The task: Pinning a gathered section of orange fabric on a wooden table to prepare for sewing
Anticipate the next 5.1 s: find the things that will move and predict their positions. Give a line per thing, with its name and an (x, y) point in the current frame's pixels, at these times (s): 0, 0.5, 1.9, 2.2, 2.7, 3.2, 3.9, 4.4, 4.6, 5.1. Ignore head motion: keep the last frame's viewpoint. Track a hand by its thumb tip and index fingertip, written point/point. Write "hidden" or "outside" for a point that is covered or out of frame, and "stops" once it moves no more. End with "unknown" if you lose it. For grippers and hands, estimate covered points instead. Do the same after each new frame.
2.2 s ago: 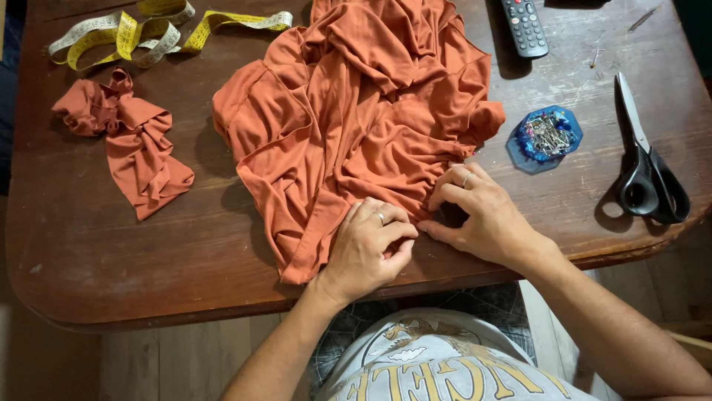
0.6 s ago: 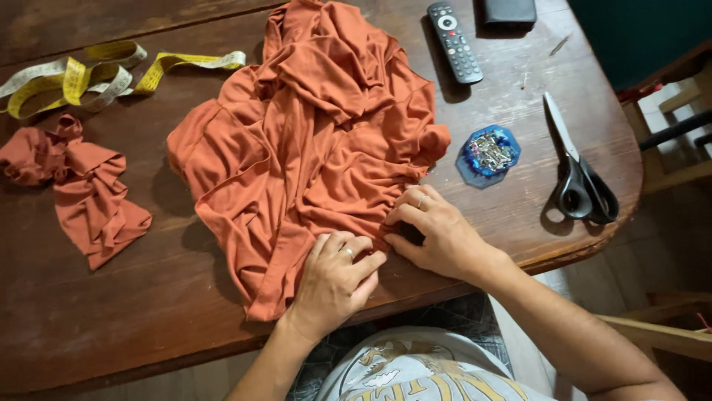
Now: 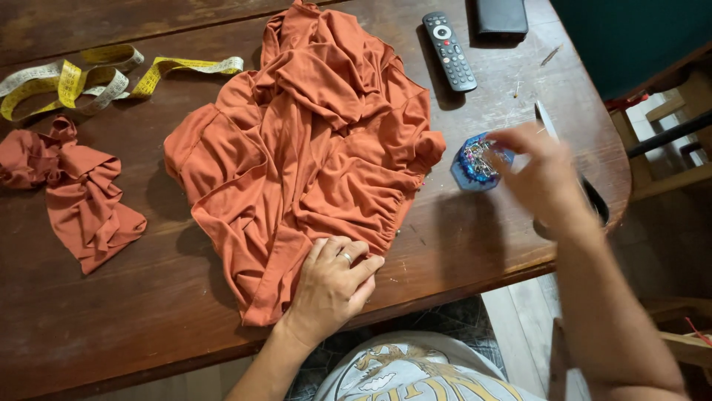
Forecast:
sewing pin: hidden hidden (448, 187) (380, 254) (380, 252) (380, 254) (387, 260) stops
right hand: (486, 156)/(487, 139) (495, 140)/(500, 137) (457, 187)/(453, 184) (388, 254)/(383, 254) (388, 251)/(387, 248) (385, 253)/(390, 252) (398, 265)/(401, 261) (392, 273)/(408, 268) (395, 273)/(405, 268) (391, 267)/(399, 264)

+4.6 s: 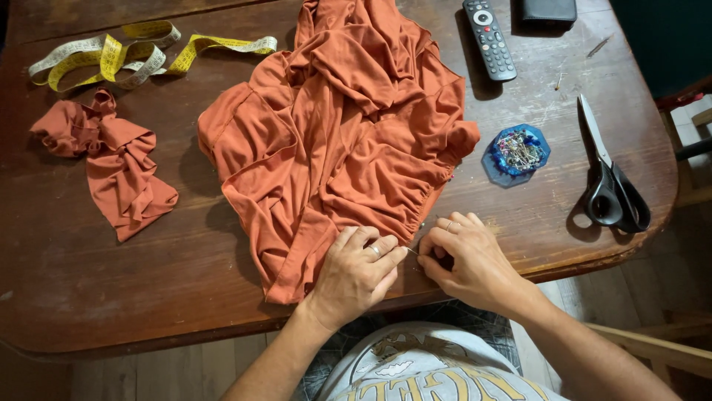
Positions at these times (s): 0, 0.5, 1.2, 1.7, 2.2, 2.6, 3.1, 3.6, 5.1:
left hand: (398, 258)/(401, 256) (399, 258)/(403, 254) (396, 262)/(405, 252) (393, 271)/(404, 249) (394, 270)/(403, 250) (393, 268)/(401, 250) (393, 266)/(401, 250) (391, 267)/(399, 252) (385, 233)/(400, 219)
right hand: (419, 263)/(430, 259) (416, 257)/(424, 255) (412, 254)/(419, 250) (410, 253)/(420, 252) (408, 252)/(417, 252) (407, 252)/(414, 250) (407, 246)/(415, 245) (414, 248)/(404, 244) (434, 199)/(426, 196)

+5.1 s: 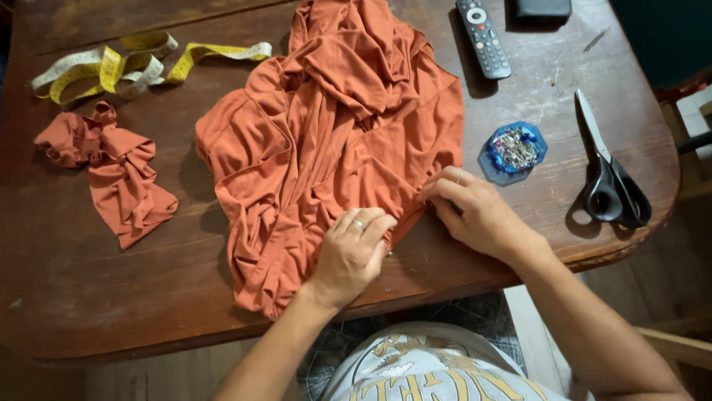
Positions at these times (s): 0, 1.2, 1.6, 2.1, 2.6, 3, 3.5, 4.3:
left hand: (384, 234)/(398, 220) (376, 249)/(383, 239) (374, 257)/(389, 247) (375, 258)/(394, 250) (375, 258)/(393, 249) (376, 259)/(389, 247) (373, 260)/(391, 250) (369, 264)/(396, 247)
right hand: (432, 199)/(423, 197) (405, 223)/(413, 227) (408, 227)/(415, 232) (427, 218)/(417, 215) (423, 235)/(407, 235) stops

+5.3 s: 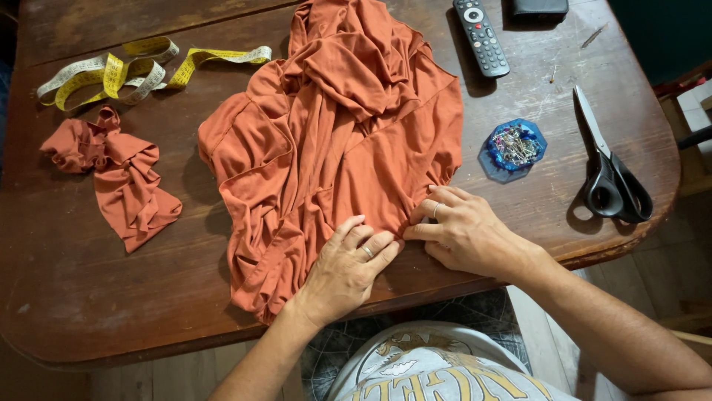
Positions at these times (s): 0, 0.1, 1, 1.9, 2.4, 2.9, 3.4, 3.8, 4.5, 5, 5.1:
sewing pin: hidden hidden hidden hidden hidden hidden hidden hidden (521, 128) (432, 227) (416, 232)
right hand: (427, 234)/(408, 234) (427, 234)/(409, 234) (429, 233)/(410, 233) (430, 234)/(408, 232) (433, 227)/(410, 231) (425, 230)/(407, 232) (439, 223)/(420, 219) (519, 148)/(516, 135) (526, 135)/(526, 127) (445, 220)/(440, 211) (426, 228)/(421, 223)

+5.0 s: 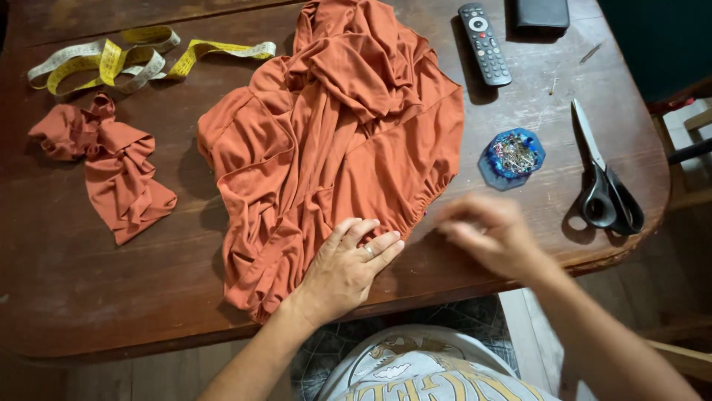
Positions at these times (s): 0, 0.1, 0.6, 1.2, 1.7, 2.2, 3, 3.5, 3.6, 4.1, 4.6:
sewing pin: (431, 232) (415, 236) (408, 237) (407, 236) (407, 241) (411, 245) (407, 242) stops
right hand: (444, 225)/(439, 216) (425, 233)/(420, 227) (417, 237)/(416, 232) (416, 238)/(415, 234) (414, 246)/(413, 239) (417, 253)/(424, 251) (413, 253)/(427, 248) (413, 249)/(420, 249) (413, 248)/(422, 249) (408, 244)/(417, 247) (408, 243)/(415, 240)

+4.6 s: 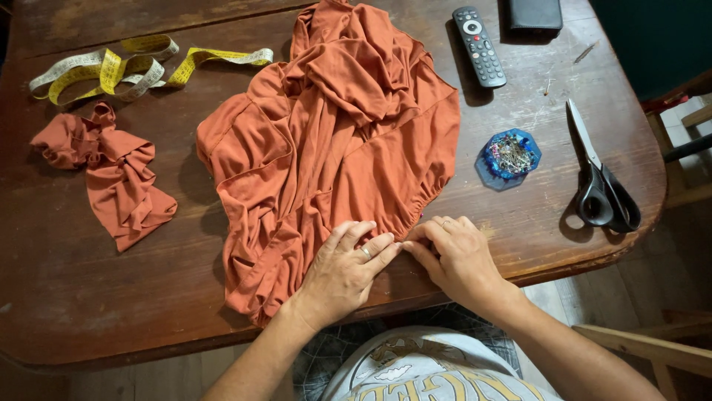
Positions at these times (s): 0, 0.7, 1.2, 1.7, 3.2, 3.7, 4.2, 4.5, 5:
left hand: (371, 269)/(398, 246) (375, 265)/(400, 245) (375, 262)/(399, 247) (377, 263)/(399, 248) (374, 263)/(401, 245) (379, 263)/(396, 239) (353, 254)/(363, 230) (359, 250)/(369, 229) (383, 239)/(395, 222)
right hand: (406, 245)/(413, 242) (403, 248)/(412, 241) (402, 247)/(409, 244) (403, 241)/(408, 237) (408, 245)/(410, 245) (446, 216)/(438, 205) (448, 213)/(447, 208) (441, 217)/(440, 208) (440, 215)/(433, 191)

